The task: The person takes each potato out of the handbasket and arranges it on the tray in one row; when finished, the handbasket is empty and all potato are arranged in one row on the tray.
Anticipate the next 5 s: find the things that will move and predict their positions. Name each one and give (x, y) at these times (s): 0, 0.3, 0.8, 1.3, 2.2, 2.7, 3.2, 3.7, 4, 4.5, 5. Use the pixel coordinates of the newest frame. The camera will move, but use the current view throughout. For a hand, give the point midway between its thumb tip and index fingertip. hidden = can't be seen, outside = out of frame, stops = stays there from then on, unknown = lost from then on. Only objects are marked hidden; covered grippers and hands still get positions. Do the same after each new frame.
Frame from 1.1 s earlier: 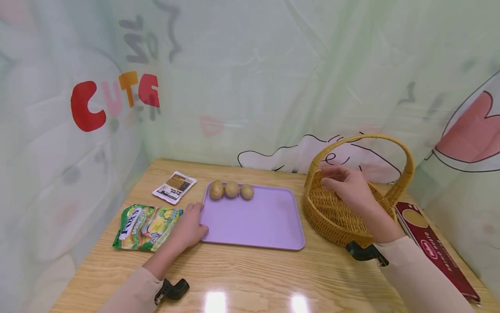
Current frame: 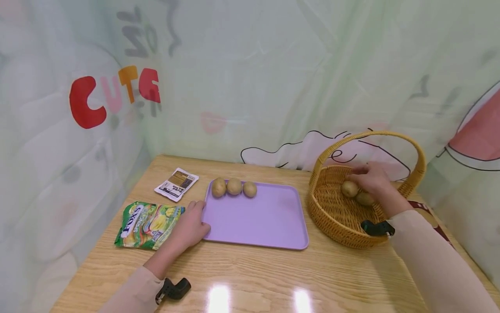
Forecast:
yellow-brown potato: (350, 189) (350, 190) (340, 193) (342, 195) (345, 190) (335, 196) (311, 200) (282, 201) (275, 196) (271, 191) (264, 192)
right hand: (360, 173) (357, 183) (347, 187) (347, 189) (353, 186) (343, 193) (320, 196) (291, 196) (284, 191) (281, 185) (273, 185)

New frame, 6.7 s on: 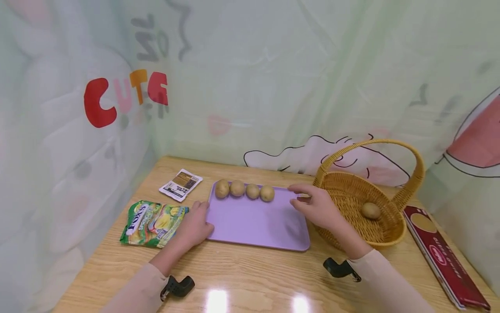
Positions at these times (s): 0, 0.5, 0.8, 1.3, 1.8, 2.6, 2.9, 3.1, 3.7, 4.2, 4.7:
yellow-brown potato: (370, 210) (370, 210) (370, 210) (370, 210) (370, 210) (370, 210) (370, 210) (370, 210) (365, 208) (363, 207) (359, 198)
right hand: (301, 195) (320, 197) (331, 193) (351, 181) (359, 172) (367, 179) (369, 192) (371, 196) (372, 205) (368, 205) (366, 194)

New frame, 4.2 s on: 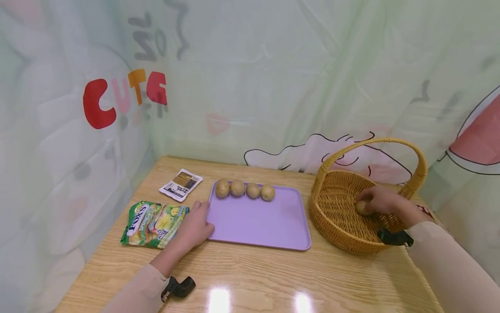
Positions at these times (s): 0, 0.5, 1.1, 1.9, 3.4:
yellow-brown potato: (364, 207) (360, 197) (357, 188) (334, 198) (282, 195)
right hand: (369, 204) (367, 193) (366, 183) (344, 193) (292, 188)

